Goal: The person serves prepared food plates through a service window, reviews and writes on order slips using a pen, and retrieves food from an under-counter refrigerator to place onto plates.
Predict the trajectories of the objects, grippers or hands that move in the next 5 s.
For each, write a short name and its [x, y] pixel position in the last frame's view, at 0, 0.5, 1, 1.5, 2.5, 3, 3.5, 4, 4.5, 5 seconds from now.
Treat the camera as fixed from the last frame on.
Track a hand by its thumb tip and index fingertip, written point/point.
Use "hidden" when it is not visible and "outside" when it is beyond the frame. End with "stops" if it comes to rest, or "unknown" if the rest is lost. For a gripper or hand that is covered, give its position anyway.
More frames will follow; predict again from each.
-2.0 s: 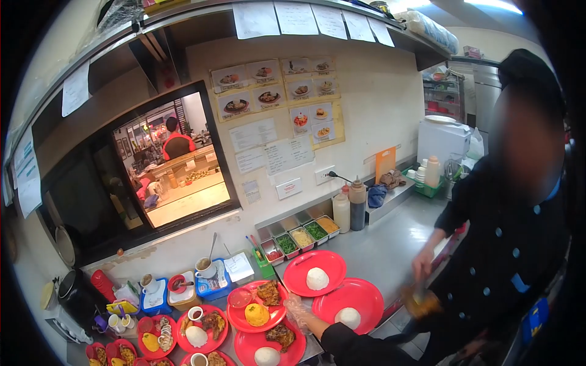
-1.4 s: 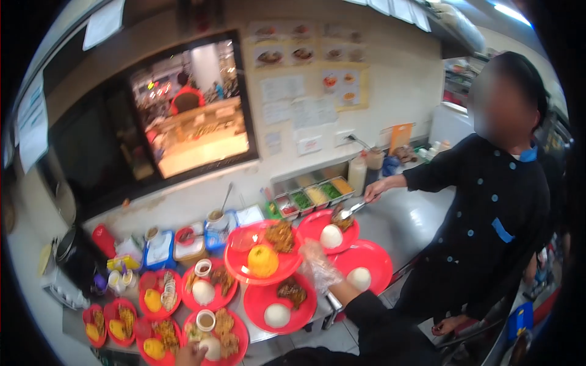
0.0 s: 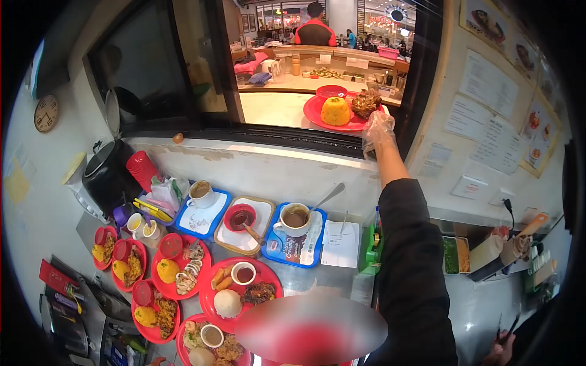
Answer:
red plate with white rice, grilled chicken and spring rolls: [241, 293] [241, 293] [241, 293] [241, 293] [241, 293] [253, 307] [300, 355] outside [306, 128] [277, 103]
red plate with white rice, fried chicken and noodles: [212, 344] [212, 344] [212, 344] [212, 344] [211, 353] [213, 354] [205, 359] [195, 364] [172, 286] [171, 230]
left hand: [170, 365]/[163, 357] outside [149, 354]/[147, 342] [159, 356]/[154, 341] [180, 364]/[182, 352] [182, 365]/[182, 352] unknown
right hand: [376, 111]/[376, 118] [367, 124]/[369, 125] unknown

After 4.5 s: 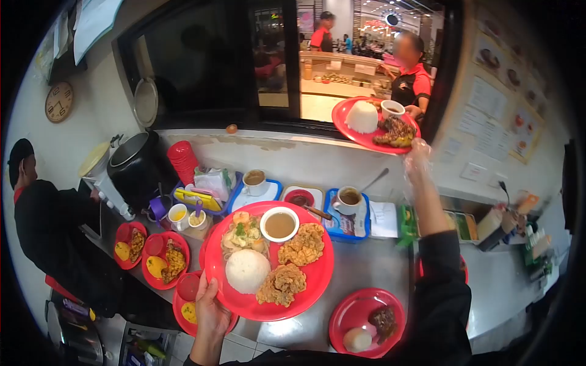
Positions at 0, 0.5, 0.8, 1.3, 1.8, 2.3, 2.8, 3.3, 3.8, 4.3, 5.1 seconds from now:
red plate with white rice, grilled chicken and spring rolls: [376, 124] [330, 105] [321, 107] [327, 108] stops
red plate with white rice, fried chicken and noodles: [268, 260] [255, 210] [260, 199] [311, 162] [371, 106] [384, 116] stops
red plate with yellow rice, grilled chicken and soup bowl: [194, 305] [194, 305] [194, 305] [194, 305] [194, 305] [194, 305] [194, 305] [200, 305] [192, 317] [189, 313] [347, 143]
left hand: [214, 277]/[214, 261] [205, 216]/[205, 208] [212, 201]/[212, 195] [266, 160]/[267, 152] [310, 116]/[309, 114] [160, 201]/[157, 192] [165, 262]/[165, 256] [175, 313]/[178, 309] [176, 329]/[173, 320] [170, 324]/[166, 310] [302, 148]/[301, 138]
right hand: [412, 136]/[410, 133] [344, 106]/[346, 110] [337, 103]/[336, 104] [361, 158]/[354, 152] [399, 113]/[397, 113] [401, 114]/[398, 115] [301, 202]/[301, 202] [247, 280]/[246, 277] [252, 274]/[259, 270] [242, 320]/[239, 314] [475, 238]/[476, 237]

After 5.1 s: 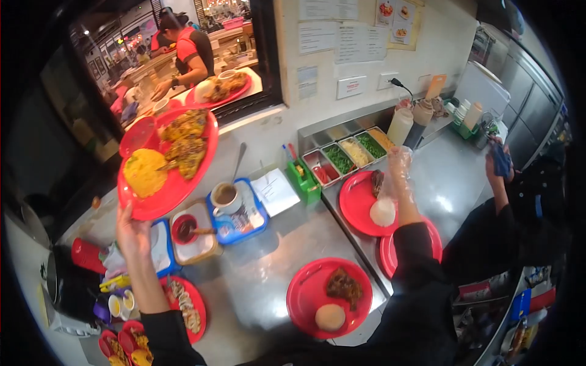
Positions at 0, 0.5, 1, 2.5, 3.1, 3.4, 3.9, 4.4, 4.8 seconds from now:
red plate with yellow rice, grilled chicken and soup bowl: [168, 159] [186, 125] [177, 118] [127, 139] [167, 99] [171, 93] [169, 100] [169, 109] [171, 110]
left hand: [129, 200]/[127, 188] [140, 159]/[141, 153] [142, 142]/[144, 135] [104, 154]/[107, 141] [137, 118]/[139, 111] [144, 116]/[145, 108] [150, 118]/[148, 110] [148, 122]/[147, 120] [149, 116]/[154, 110]
right hand: [388, 152]/[390, 151] [383, 135]/[384, 137] [383, 128]/[380, 127] [170, 310]/[170, 309] [234, 236]/[230, 229] [369, 145]/[368, 144] [374, 146]/[374, 147] [375, 147]/[375, 147] [381, 140]/[381, 138]

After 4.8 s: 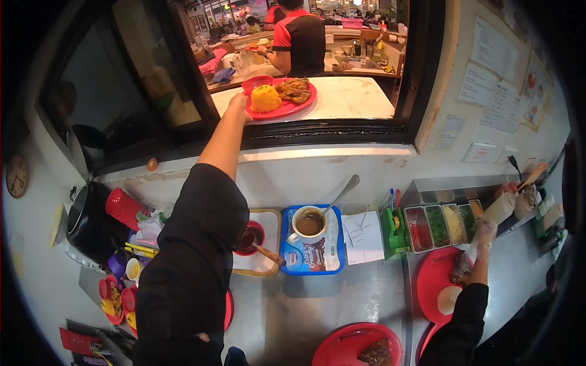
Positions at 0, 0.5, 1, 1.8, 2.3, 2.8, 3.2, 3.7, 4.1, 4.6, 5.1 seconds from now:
red plate with yellow rice, grilled chicken and soup bowl: [277, 97] [261, 105] [261, 105] [261, 105] [261, 105] [261, 105] [261, 105] [261, 105] [262, 100] [251, 101] [243, 102]
red plate with yellow rice, sliced squid and soup bowl: [227, 309] [227, 309] [227, 309] [227, 309] [207, 298] [211, 323] [216, 331] [328, 105] [337, 82] [336, 91] [323, 85]
left hand: [248, 93]/[256, 89] [100, 308]/[99, 275] [129, 353]/[132, 347] [194, 352]/[194, 350] [179, 326]/[178, 321] [179, 344]/[175, 332] [152, 340]/[157, 318] [232, 149]/[234, 145] [294, 108]/[283, 101] [258, 116]/[249, 108] [68, 313]/[65, 308]
right hand: [480, 220]/[480, 218] [265, 325]/[267, 314] [196, 299]/[200, 295] [198, 314]/[199, 309] [226, 312]/[225, 306] [228, 345]/[229, 339] outside [383, 124]/[379, 118] [374, 93]/[371, 99] [367, 95]/[370, 98] [286, 121]/[293, 99]

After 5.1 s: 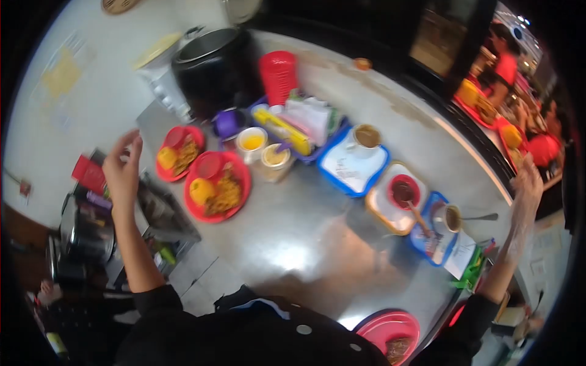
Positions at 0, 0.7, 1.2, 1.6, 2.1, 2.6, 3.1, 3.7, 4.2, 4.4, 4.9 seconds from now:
red plate with yellow rice, grilled chicken and soup bowl: [217, 187] [209, 186] [208, 187] [217, 194] [229, 240] [377, 301] [521, 193] [514, 155] [507, 154] [512, 160] [512, 160]
red plate with yellow rice, grilled chicken and soup bowl: [179, 153] [178, 154] [171, 162] [164, 176] [153, 190] [210, 194] [413, 183] [461, 163] [479, 151] [488, 145] [501, 132]
left hand: [137, 138]/[135, 130] [166, 172]/[166, 170] [160, 180]/[160, 179] [151, 193]/[150, 188] [135, 205]/[135, 197] [154, 196]/[161, 182] [342, 159]/[344, 142] [432, 129]/[427, 119] [458, 117]/[455, 111] [469, 118]/[465, 111] [482, 117]/[472, 107]
right hand: [524, 167]/[526, 155] [217, 218]/[223, 217] [218, 213]/[222, 212] [230, 220]/[245, 213] [249, 276]/[261, 265] [402, 358]/[414, 349] [534, 232]/[535, 231] [526, 181]/[525, 179] [521, 176]/[521, 179] [516, 186]/[510, 178] [517, 151]/[514, 147]

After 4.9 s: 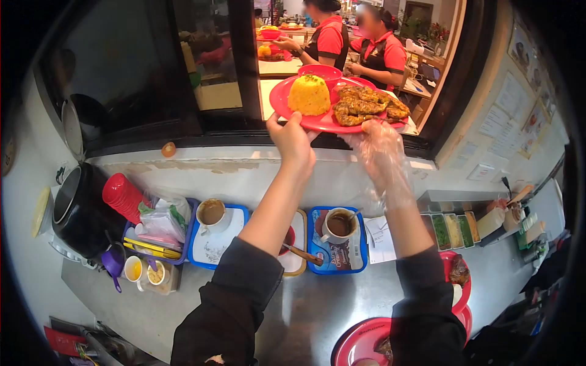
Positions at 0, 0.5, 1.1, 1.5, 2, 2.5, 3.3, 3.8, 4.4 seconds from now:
red plate with yellow rice, grilled chicken and soup bowl: [337, 102] [302, 86] [299, 96] stops
red plate with white rice and grilled chicken: [368, 345] [368, 345] [368, 345] [368, 345] [368, 345] [368, 345] [380, 308] [377, 287] [390, 298]
left hand: [297, 109]/[283, 104] [285, 123]/[266, 112] [88, 305]/[77, 279] [89, 338]/[77, 329] [91, 346]/[80, 334] outside [355, 320]/[352, 314] [354, 297]/[352, 288] [409, 348]/[404, 342]
right hand: [368, 115]/[361, 113] [326, 104]/[332, 101] [317, 100]/[319, 100] [253, 319]/[251, 305] outside outside outside outside [511, 284]/[520, 280]

